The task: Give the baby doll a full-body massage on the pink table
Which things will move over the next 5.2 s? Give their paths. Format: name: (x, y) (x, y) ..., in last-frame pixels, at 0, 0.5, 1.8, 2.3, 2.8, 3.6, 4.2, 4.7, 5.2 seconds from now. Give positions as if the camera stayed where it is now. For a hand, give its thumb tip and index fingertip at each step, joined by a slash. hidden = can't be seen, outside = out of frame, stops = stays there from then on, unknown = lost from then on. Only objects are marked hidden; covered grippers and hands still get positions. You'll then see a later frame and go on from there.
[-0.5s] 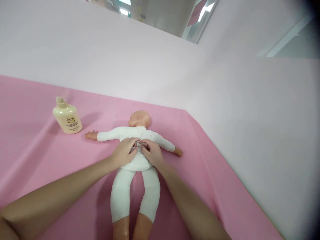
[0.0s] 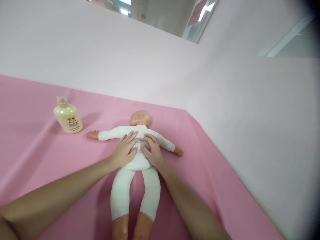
left hand: (136, 147)/(141, 139) (136, 150)/(142, 145) (136, 151)/(139, 152) (136, 150)/(140, 148) stops
right hand: (142, 146)/(140, 140) (144, 146)/(141, 141) (143, 147)/(143, 150) (143, 147)/(141, 146) (144, 146)/(141, 144) (144, 146)/(141, 145) (143, 146)/(140, 141) stops

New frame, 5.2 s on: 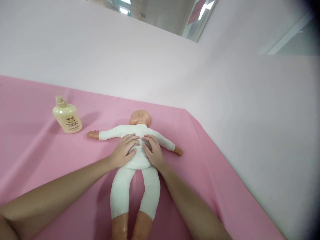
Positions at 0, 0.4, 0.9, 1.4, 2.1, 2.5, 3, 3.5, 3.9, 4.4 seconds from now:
left hand: (135, 148)/(139, 146) (136, 152)/(141, 154) (136, 153)/(141, 156) (136, 152)/(141, 153) (136, 151)/(141, 152) (136, 150)/(140, 152) (136, 150)/(141, 149) (137, 150)/(142, 148) (134, 147)/(139, 143) (134, 147)/(139, 144)
right hand: (145, 145)/(141, 139) (143, 149)/(142, 152) (141, 150)/(144, 154) (143, 148)/(143, 151) (143, 147)/(143, 150) (143, 147)/(143, 150) (144, 147)/(143, 147) (143, 146)/(141, 147) (144, 146)/(142, 142) (144, 146)/(141, 143)

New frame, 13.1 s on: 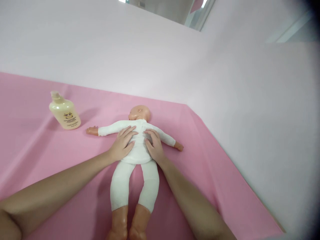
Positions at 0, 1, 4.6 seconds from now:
baby doll with white cloth body: (138, 145) (138, 145) (138, 209)
right hand: (147, 139)/(144, 133) (145, 139)/(141, 130) (176, 178)/(161, 163)

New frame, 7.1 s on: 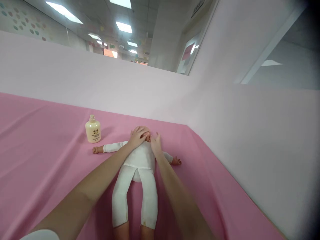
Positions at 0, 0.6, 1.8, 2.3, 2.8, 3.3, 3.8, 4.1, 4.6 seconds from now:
left hand: (147, 137)/(148, 131) (137, 134)/(135, 131) (137, 134)/(136, 128) (137, 131)/(136, 127) (138, 133)/(136, 127) (138, 133)/(138, 127) (138, 132)/(138, 127) (138, 132)/(136, 127) (138, 133)/(136, 127)
right hand: (151, 135)/(153, 133) (141, 135)/(143, 129) (143, 135)/(148, 131) stops

